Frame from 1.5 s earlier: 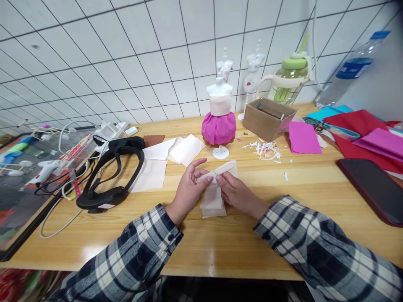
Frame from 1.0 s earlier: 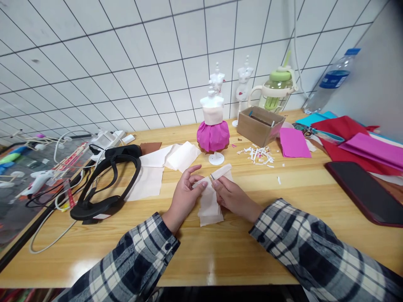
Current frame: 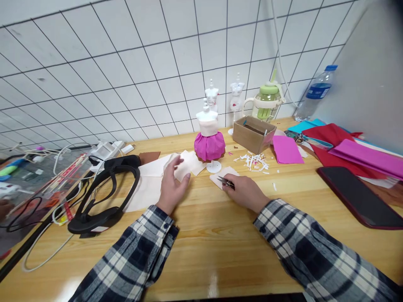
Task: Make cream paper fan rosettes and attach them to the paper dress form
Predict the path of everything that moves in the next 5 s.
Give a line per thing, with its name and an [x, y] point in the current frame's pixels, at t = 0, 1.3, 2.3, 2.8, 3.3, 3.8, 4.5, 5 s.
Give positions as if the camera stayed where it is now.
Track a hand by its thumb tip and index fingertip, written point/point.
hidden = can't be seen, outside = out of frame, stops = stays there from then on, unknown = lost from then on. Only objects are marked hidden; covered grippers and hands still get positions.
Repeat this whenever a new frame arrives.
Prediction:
cream paper strip: [223, 175] [209, 193] [216, 203] stops
cream paper piece: [186, 165] [186, 165] [186, 165] [179, 160] [182, 157] [182, 162] stops
black thread snips: [227, 183] [227, 191] [223, 182] [222, 182] [222, 181] [223, 182] [232, 179] [232, 179]
thin roll of double-sided tape: hidden hidden hidden hidden [177, 167] [186, 185] [197, 185] [201, 189]
left hand: [191, 175]/[181, 158] [198, 193]/[202, 180] [203, 199]/[205, 192] [177, 177]/[176, 168] [177, 170]/[175, 172] [189, 186]/[193, 190] [205, 198]/[212, 187] [206, 202]/[214, 191]
right hand: [225, 186]/[225, 184] [226, 192]/[219, 187] [226, 183]/[221, 175] [227, 180]/[223, 178] [227, 180]/[223, 179] [227, 180]/[223, 179] [206, 196]/[207, 184] [209, 192]/[206, 185]

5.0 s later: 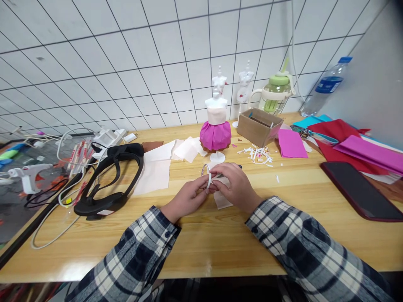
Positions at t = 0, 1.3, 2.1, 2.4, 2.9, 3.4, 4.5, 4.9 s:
thin roll of double-sided tape: [207, 176] [205, 177] [200, 174] [184, 167] [184, 165] [180, 171] stops
left hand: [210, 190]/[218, 180] [208, 191]/[213, 191] [199, 177]/[196, 188] [178, 167]/[179, 176] [190, 171]/[191, 169] [208, 184]/[209, 185] [208, 178]/[220, 187] [215, 189]/[221, 185]
right hand: [213, 181]/[210, 174] [211, 187]/[219, 177] [216, 176]/[216, 181] [220, 174]/[220, 179] [223, 172]/[223, 175] [221, 175]/[221, 179] [216, 179]/[214, 180] [218, 182]/[218, 183]

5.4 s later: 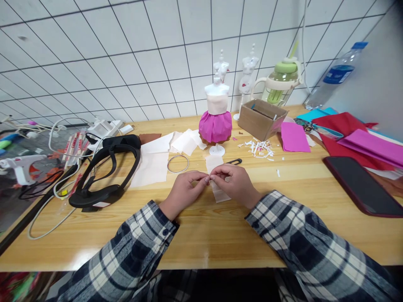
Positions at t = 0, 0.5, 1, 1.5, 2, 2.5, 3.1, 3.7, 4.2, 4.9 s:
cream paper strip: [219, 189] [219, 189] [219, 189] [219, 189] [219, 189] [219, 189] [219, 189] [219, 189] [219, 189] [226, 185]
small white tape strip: [209, 176] [205, 175] [209, 178] [219, 166] [234, 158] [259, 144] hidden hidden hidden hidden
left hand: [210, 179]/[212, 183] [203, 177]/[209, 180] [207, 181]/[212, 184] [202, 178]/[205, 182] [201, 178]/[203, 184] [202, 178]/[204, 185] [202, 179]/[204, 187] [202, 180]/[203, 189] [205, 184]/[207, 188] [220, 183]/[222, 176]
right hand: [212, 177]/[210, 178] [211, 178]/[204, 178] [212, 179]/[212, 180] [224, 169]/[224, 170] [235, 158]/[235, 160] [264, 142]/[260, 139] [258, 147]/[254, 137] [213, 179]/[207, 169] [216, 178]/[216, 179] [255, 160]/[253, 162]

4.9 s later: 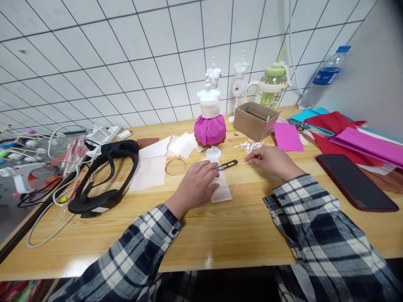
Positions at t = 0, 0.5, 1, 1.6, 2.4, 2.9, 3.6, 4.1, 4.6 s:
cream paper strip: [221, 186] [210, 169] [210, 166] [207, 168] [202, 167] stops
black thread snips: [227, 165] [227, 165] [227, 165] [224, 159] [233, 158] stops
left hand: [216, 185]/[219, 178] [250, 198]/[244, 177] [241, 192]/[239, 182] [208, 194]/[211, 182] [207, 192]/[207, 194] [203, 189]/[206, 191] stops
right hand: [251, 161]/[249, 163] [250, 163]/[250, 166] [252, 155]/[249, 155] [228, 166]/[225, 162] [213, 190]/[212, 190] [212, 186]/[211, 190] stops

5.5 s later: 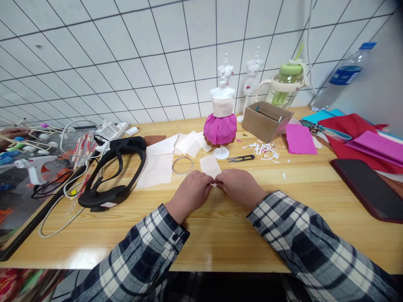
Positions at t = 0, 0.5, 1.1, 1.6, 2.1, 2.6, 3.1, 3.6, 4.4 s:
cream paper strip: [211, 168] [212, 169] [213, 171] [214, 172] [214, 172] [214, 173] [214, 174] stops

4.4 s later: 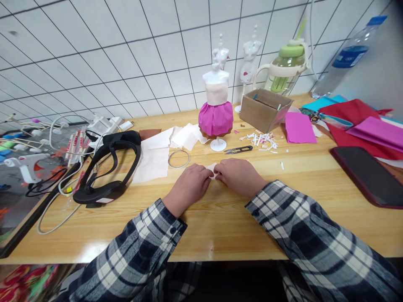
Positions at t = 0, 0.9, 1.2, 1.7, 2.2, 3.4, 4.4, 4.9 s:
cream paper strip: [212, 169] [214, 171] [215, 173] [213, 172] [213, 176] [215, 178] [212, 175] [212, 173]
right hand: [217, 176]/[220, 176] [221, 174]/[219, 172] [223, 175]/[225, 176] [219, 177]/[220, 180] [219, 176]/[219, 179] [219, 176]/[221, 177] [214, 173]/[214, 174] [225, 163]/[225, 156]

